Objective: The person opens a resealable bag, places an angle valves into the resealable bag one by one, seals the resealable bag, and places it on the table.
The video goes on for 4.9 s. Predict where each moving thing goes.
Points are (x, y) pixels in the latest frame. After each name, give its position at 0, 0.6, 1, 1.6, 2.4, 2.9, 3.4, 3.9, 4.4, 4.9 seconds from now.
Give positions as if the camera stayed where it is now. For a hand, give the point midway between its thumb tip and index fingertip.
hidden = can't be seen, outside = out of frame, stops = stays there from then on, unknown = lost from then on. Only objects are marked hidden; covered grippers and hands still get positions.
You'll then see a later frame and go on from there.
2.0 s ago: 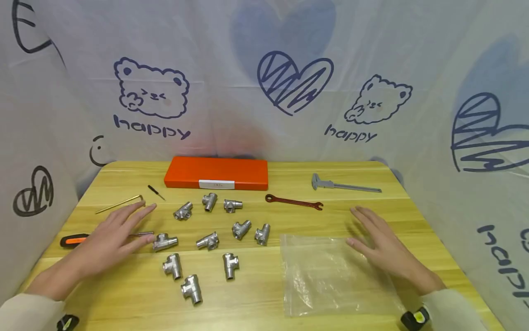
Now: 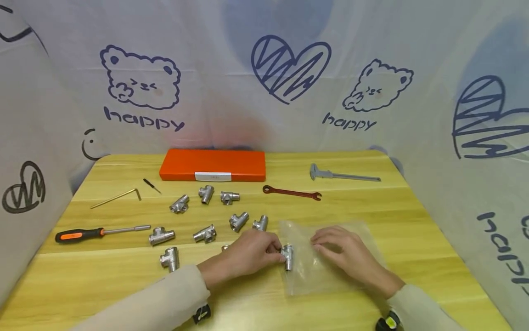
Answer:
metal angle valve: (287, 257) (315, 252) (323, 253) (323, 253) (323, 253) hidden hidden hidden hidden hidden
metal angle valve: (226, 249) (226, 249) (226, 249) (229, 258) (299, 250) (317, 254) (317, 254) (317, 254) (317, 254) hidden
metal angle valve: (238, 221) (238, 221) (238, 221) (238, 221) (238, 221) (238, 221) (238, 222) (245, 223) (282, 248) (321, 250)
left hand: (279, 252) (300, 246) (258, 236) (223, 252) (287, 247) (270, 231) (235, 217) (240, 221) (274, 245) (309, 245)

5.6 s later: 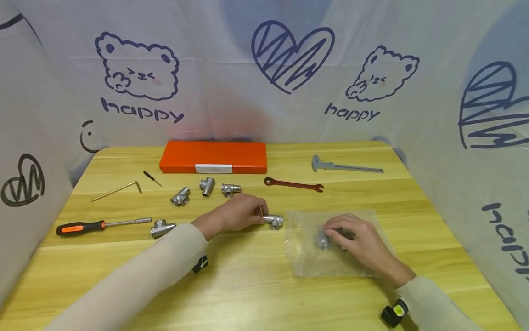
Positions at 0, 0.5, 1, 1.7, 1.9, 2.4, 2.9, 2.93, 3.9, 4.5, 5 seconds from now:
metal angle valve: (274, 221) (289, 233) (325, 241) (329, 239) (329, 239) (329, 239) (329, 239) (329, 239) hidden hidden hidden
metal angle valve: (207, 226) (207, 226) (207, 226) (207, 226) (208, 225) (212, 224) (276, 236) (282, 237) (321, 235) stops
left hand: (265, 215) (277, 231) (310, 240) (226, 215) (208, 221) (207, 224) (265, 233) (269, 234) (253, 211) (205, 183) (214, 187)

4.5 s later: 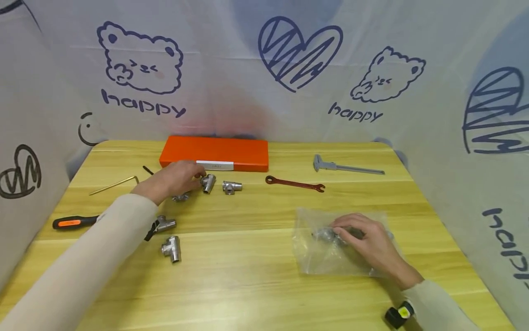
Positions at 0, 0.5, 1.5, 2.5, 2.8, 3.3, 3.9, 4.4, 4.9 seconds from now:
metal angle valve: (208, 183) (217, 187) (325, 238) (325, 249) (325, 249) (325, 249) hidden hidden hidden
metal angle valve: (232, 188) (232, 188) (232, 188) (232, 187) (233, 187) (272, 219) (328, 236) hidden hidden
left hand: (206, 180) (216, 184) (316, 230) (226, 183) (227, 184) (262, 214) (313, 243) (268, 214) (184, 190)

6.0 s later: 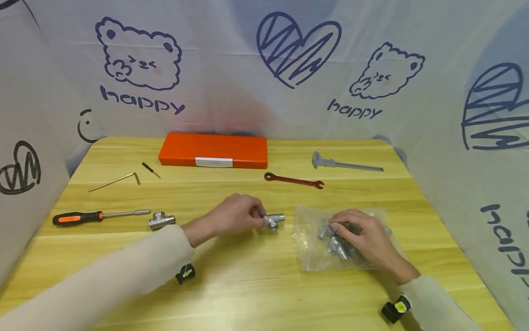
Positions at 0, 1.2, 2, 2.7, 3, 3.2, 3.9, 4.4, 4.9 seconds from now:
metal angle valve: (162, 221) (162, 221) (162, 219) (231, 212) (288, 230) (315, 231) hidden hidden hidden
left hand: (264, 220) (212, 207) (158, 223) (222, 214) (275, 231) (301, 233) (316, 227) (211, 215) (173, 233)

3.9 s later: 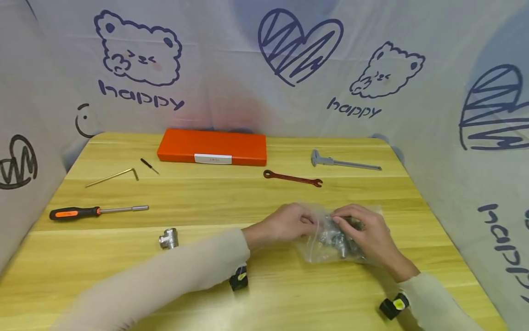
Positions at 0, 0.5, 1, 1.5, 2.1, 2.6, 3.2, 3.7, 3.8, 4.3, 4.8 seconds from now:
clear resealable bag: (343, 234) (340, 234) (340, 234) (339, 233) (341, 234) (341, 234) (333, 234) (333, 231) (328, 228) (292, 212) (280, 195)
metal angle valve: (169, 239) (169, 239) (168, 242) (200, 226) (301, 222) (317, 224) hidden hidden hidden hidden hidden
left hand: (315, 226) (210, 212) (171, 231) (195, 221) (290, 218) (302, 222) (302, 252) (287, 245) (279, 234) (250, 185) (244, 163)
right hand: (329, 216) (329, 216) (329, 216) (328, 216) (329, 216) (327, 216) (296, 202) (301, 194) (304, 189) (317, 173) (325, 163)

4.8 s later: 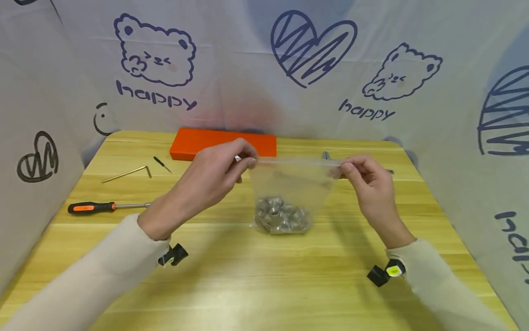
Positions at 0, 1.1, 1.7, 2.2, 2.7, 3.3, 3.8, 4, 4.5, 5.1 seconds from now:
clear resealable bag: (289, 196) (279, 198) (281, 199) (275, 204) (275, 205) stops
left hand: (255, 163) (249, 168) (253, 170) (256, 173) (257, 175) (253, 177) (251, 178) (249, 178) (245, 177) (241, 175)
right hand: (336, 165) (320, 173) (319, 165) (269, 175) (269, 174) (265, 176) (264, 177) (270, 178) (290, 178) (311, 177)

